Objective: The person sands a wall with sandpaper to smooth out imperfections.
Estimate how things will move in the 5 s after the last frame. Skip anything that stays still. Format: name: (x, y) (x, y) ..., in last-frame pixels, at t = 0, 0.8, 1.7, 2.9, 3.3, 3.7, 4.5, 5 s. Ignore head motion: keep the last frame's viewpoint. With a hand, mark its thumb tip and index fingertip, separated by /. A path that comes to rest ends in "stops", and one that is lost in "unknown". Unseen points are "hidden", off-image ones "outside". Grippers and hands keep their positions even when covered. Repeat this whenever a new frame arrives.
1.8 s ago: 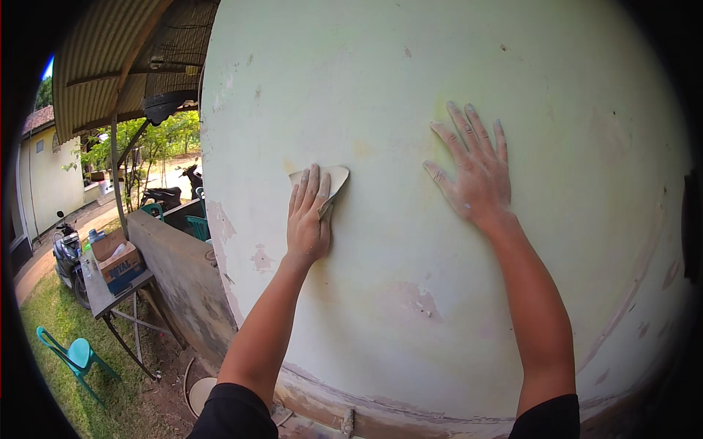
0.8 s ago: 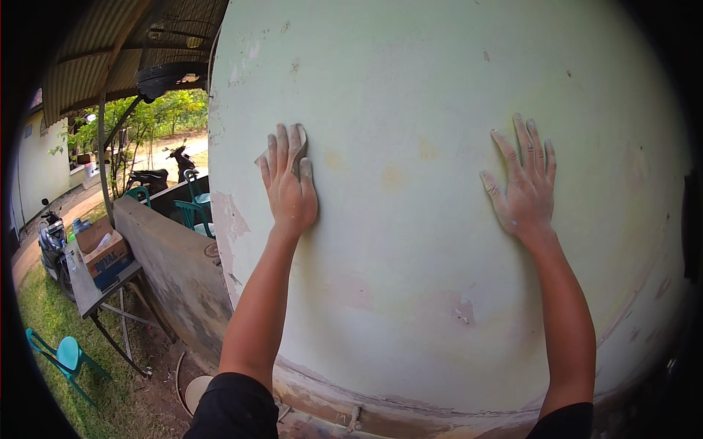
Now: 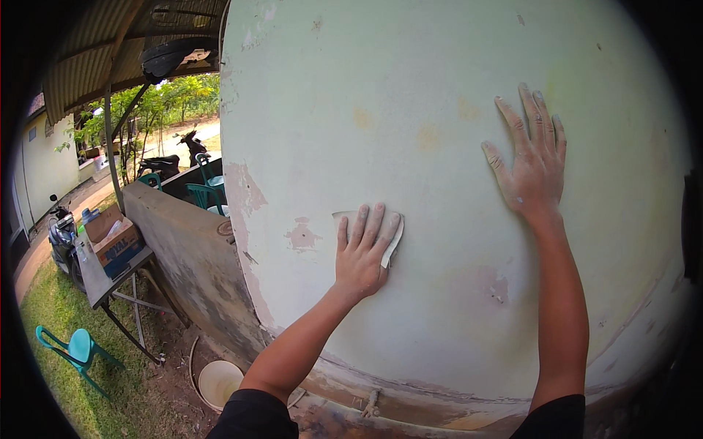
folded sheet of sandpaper: (371, 232) (266, 176) (379, 219) (262, 157) (329, 181) (386, 218) (377, 244) (350, 222)
left hand: (370, 238)/(379, 201) (289, 178)/(274, 150) (372, 232)/(391, 200) (285, 160)/(275, 132) (337, 199)/(348, 165) (380, 230)/(397, 196) (362, 253)/(398, 238) (338, 232)/(371, 214)
right hand: (492, 144)/(501, 100) (494, 144)/(502, 102) (495, 142)/(505, 104) (498, 141)/(509, 104) (499, 143)/(511, 106) (499, 141)/(510, 105) (501, 149)/(512, 109) (456, 230)/(494, 198)

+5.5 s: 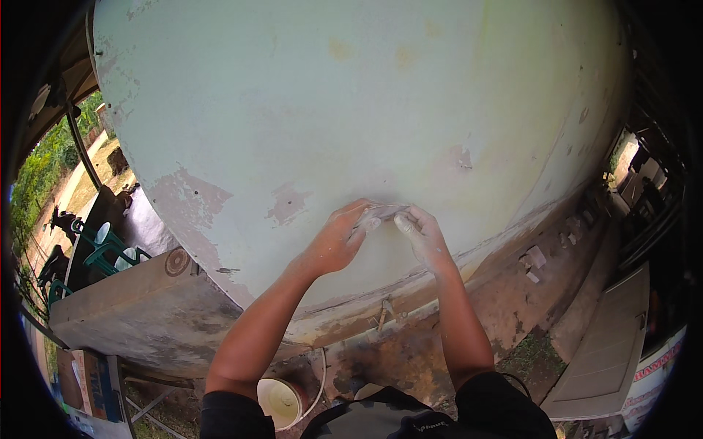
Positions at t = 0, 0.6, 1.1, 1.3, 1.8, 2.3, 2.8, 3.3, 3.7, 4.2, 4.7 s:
folded sheet of sandpaper: (380, 214) (437, 200) (394, 197) (403, 195) (386, 226) (383, 221) (369, 216) (349, 217) (316, 235) (289, 222) (276, 226)
left hand: (363, 228)/(379, 206) (340, 193)/(356, 168) (309, 196)/(329, 176) (279, 211)/(304, 187) (269, 216)/(293, 191) (268, 216)/(291, 194) (263, 219)/(284, 199) (257, 222)/(276, 203) (256, 227)/(268, 214) (217, 199)/(231, 174) (219, 200)/(227, 180)
right hand: (391, 220)/(390, 205) (426, 199)/(430, 186) (370, 198)/(389, 172) (397, 180)/(425, 169) (365, 211)/(393, 200) (361, 213)/(385, 197) (353, 212)/(373, 192) (324, 214)/(343, 190) (298, 230)/(325, 209) (275, 221)/(293, 195) (263, 227)/(277, 198)

